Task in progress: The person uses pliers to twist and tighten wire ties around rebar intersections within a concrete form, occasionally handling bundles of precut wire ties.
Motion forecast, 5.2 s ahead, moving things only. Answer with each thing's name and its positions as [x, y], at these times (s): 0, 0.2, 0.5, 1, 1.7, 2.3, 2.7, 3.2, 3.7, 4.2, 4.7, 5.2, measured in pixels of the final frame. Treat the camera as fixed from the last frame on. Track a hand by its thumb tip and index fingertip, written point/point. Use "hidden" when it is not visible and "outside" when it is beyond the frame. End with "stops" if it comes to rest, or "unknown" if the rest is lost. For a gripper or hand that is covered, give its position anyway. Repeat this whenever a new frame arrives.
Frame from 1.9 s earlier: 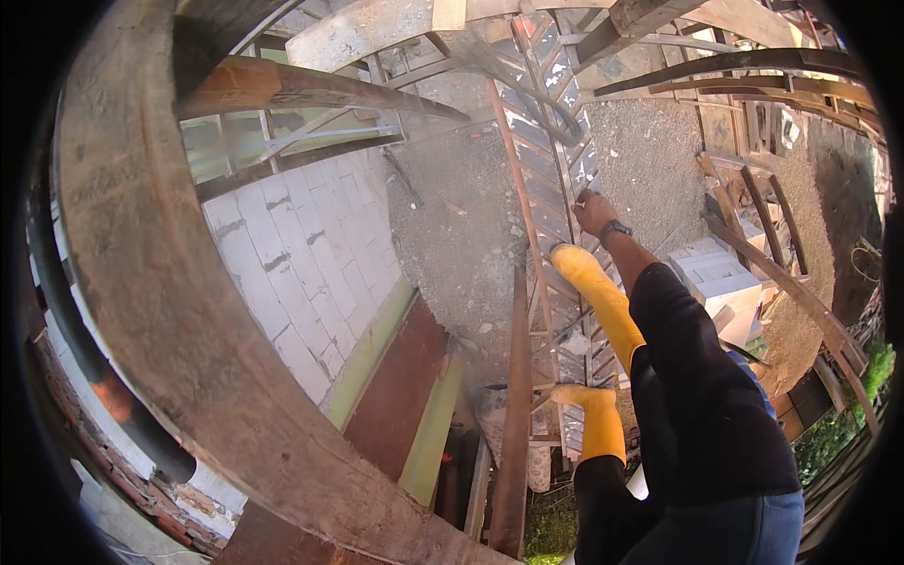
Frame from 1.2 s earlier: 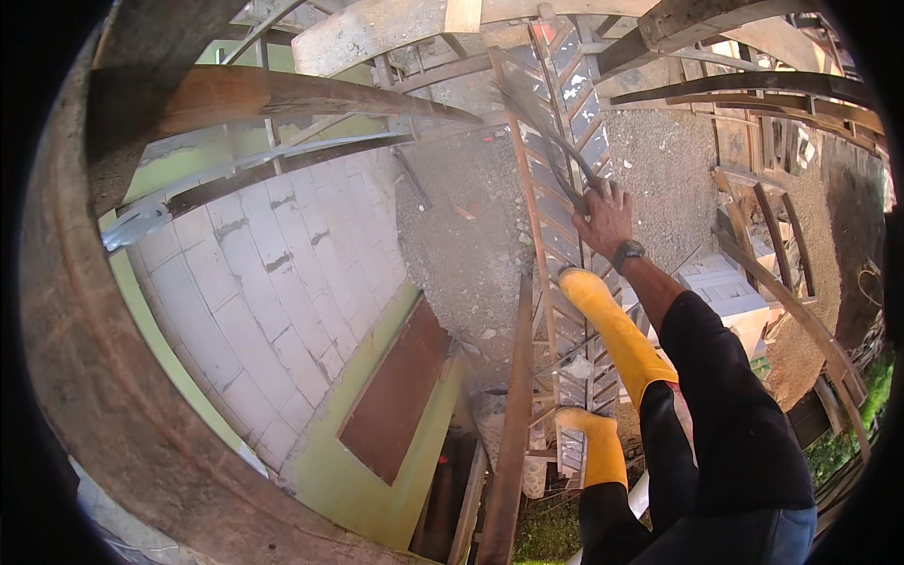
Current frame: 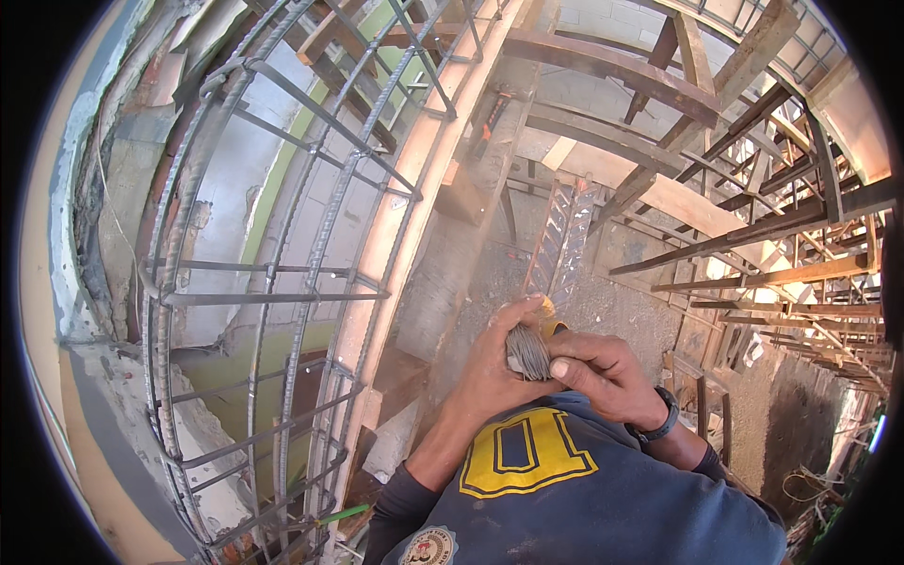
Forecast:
bundle of tie wire: [527, 352] [508, 377] [489, 395] [498, 404] [502, 385] [496, 385] [525, 356] [525, 253] [551, 231] stops
thin strands of tie wire: hidden hidden hidden hidden hidden hidden hidden hidden hidden [589, 299] [581, 288] [582, 278]
left hand: [567, 385]/[534, 297] [547, 393]/[516, 327] [533, 410]/[501, 347] [540, 413]/[507, 356] [537, 399]/[506, 343] [536, 398]/[504, 346] [552, 367]/[527, 328] [537, 281]/[522, 260] [530, 261]/[525, 243] [525, 265]/[515, 258] [537, 300]/[526, 291] [551, 319]/[556, 332]
right hand: [560, 369]/[541, 356] [545, 387]/[531, 375] [522, 408]/[512, 396] [531, 402]/[522, 398] [528, 385]/[520, 380] [520, 381]/[520, 381] [582, 332]/[570, 360] [800, 292]/[789, 302] [616, 353]/[614, 364] [571, 387]/[576, 384] [572, 360]/[578, 364] [545, 332]/[544, 333]

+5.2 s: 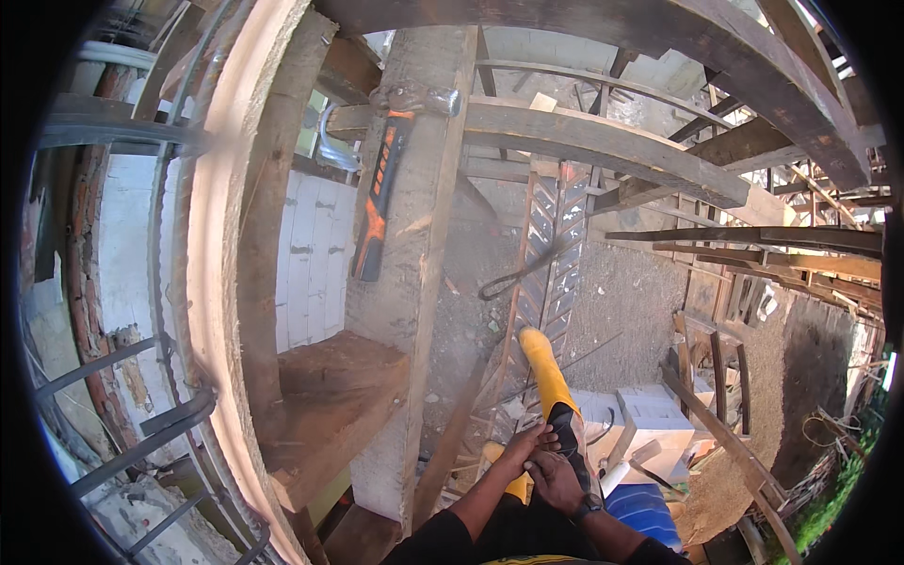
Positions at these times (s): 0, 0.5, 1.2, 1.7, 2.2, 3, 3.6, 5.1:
bundle of tie wire: [531, 266] [531, 266] [544, 283] [549, 272] [549, 272] [549, 272] hidden hidden
thin strands of tie wire: [582, 359] hidden hidden hidden [502, 480] outside hidden hidden
left hand: [542, 420]/[551, 427] [480, 446]/[480, 451] [472, 488]/[472, 487] [485, 467]/[485, 465] [522, 510]/[514, 505] unknown
right hand: [533, 463]/[532, 460] [527, 288]/[523, 270] [585, 287]/[586, 286] [583, 305]/[595, 289] [525, 436]/[496, 424] outside unknown

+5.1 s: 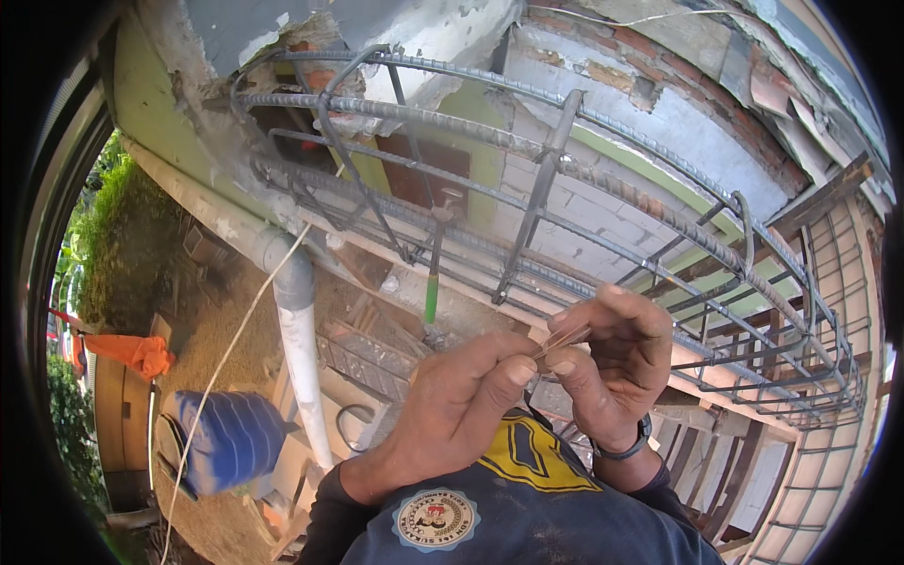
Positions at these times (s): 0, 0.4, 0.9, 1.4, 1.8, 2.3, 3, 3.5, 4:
thin strands of tie wire: [555, 346] [560, 342] [575, 367] [587, 369] [601, 371] [602, 369] [566, 361] [577, 381] [561, 407]
left hand: [523, 361]/[527, 364] [533, 364]/[547, 355] [548, 375]/[555, 361] [562, 384]/[561, 373] [580, 381]/[575, 377] [580, 378]/[578, 379] [565, 356]/[557, 357] [502, 387]/[503, 373] [458, 418]/[461, 405]
right hand: [545, 364]/[599, 291] [566, 362]/[605, 294] [582, 375]/[637, 320] [587, 385]/[630, 322] [581, 393]/[623, 333] [584, 393]/[610, 334] [574, 358]/[573, 336] [754, 361]/[746, 345] [794, 361]/[783, 362]

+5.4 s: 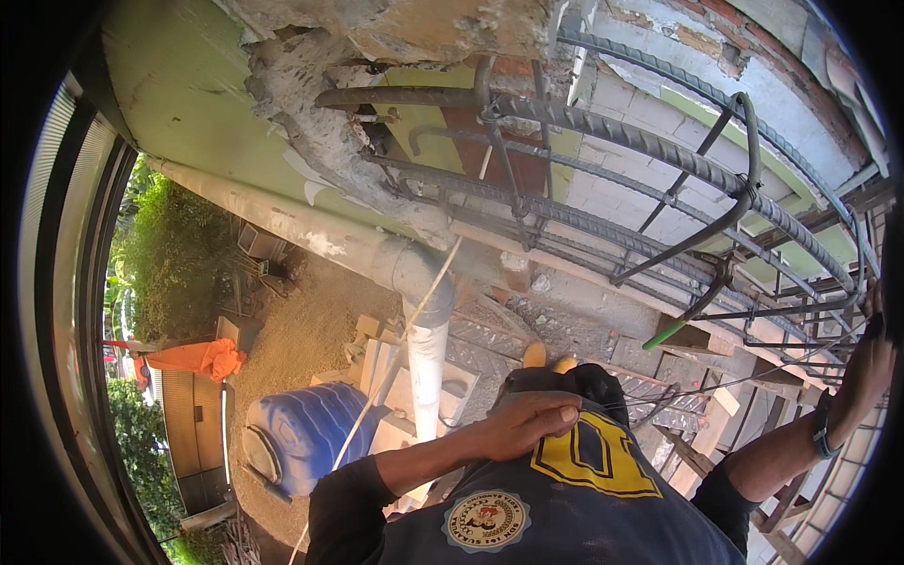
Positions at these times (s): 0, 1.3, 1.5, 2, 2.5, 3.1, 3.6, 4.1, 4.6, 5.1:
thin strands of tie wire: [692, 393] [603, 407] [616, 386] [629, 396] [683, 399] [652, 367] [554, 348] [477, 318] [510, 335] [538, 326]
left hand: [573, 410]/[557, 427] [409, 352]/[443, 366] [423, 333]/[451, 344] [415, 348]/[439, 374] [443, 350]/[477, 367] [433, 282]/[463, 305] [371, 246]/[389, 273] [301, 245]/[322, 217] [333, 240]/[372, 253] [348, 235]/[376, 265]

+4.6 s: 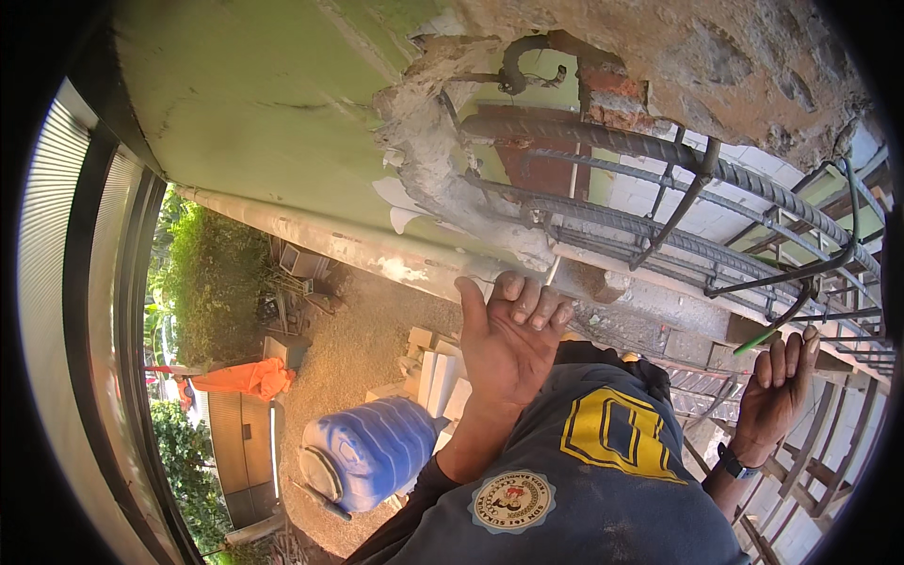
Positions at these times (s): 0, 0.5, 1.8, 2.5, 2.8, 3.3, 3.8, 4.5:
thin strands of tie wire: [657, 360] [680, 349] [738, 309] [724, 363] [736, 369] [729, 400] [713, 401] [696, 403]
left hand: [455, 276]/[510, 291] [482, 273]/[524, 305] [726, 322]/[728, 306] [704, 376]/[700, 374] [706, 389]/[704, 389] [721, 407]/[718, 397] [708, 411]/[702, 408] [692, 416]/[683, 413]
right hand: [814, 345]/[809, 327] [823, 350]/[820, 331] [748, 324]/[746, 313] [759, 344]/[753, 342] [776, 355]/[788, 339] [727, 410]/[730, 388] [728, 400]/[721, 399] [709, 401]/[704, 401]

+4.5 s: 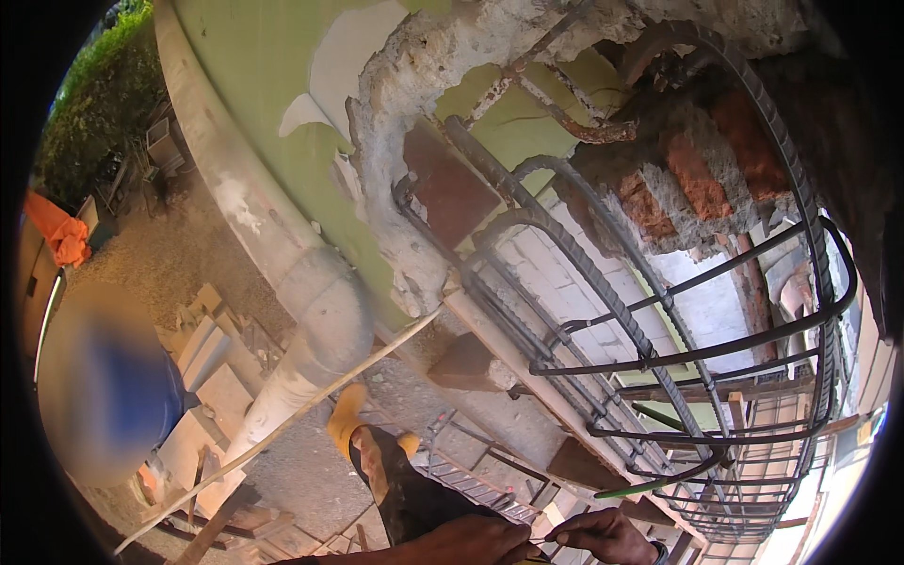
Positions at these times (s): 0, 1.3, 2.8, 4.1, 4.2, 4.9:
thin strands of tie wire: [540, 540] [557, 455] [569, 435] [630, 471] [628, 470] [620, 477]
left hand: [534, 552]/[516, 545] [471, 244]/[468, 249] [611, 292]/[555, 278] [622, 278]/[573, 276] [619, 286]/[575, 282] [618, 285]/[575, 285]
right hand: [561, 541]/[551, 539] [594, 478]/[580, 466] [578, 461]/[566, 472] [681, 435]/[655, 452] [680, 436]/[654, 453] [666, 454]/[643, 465]

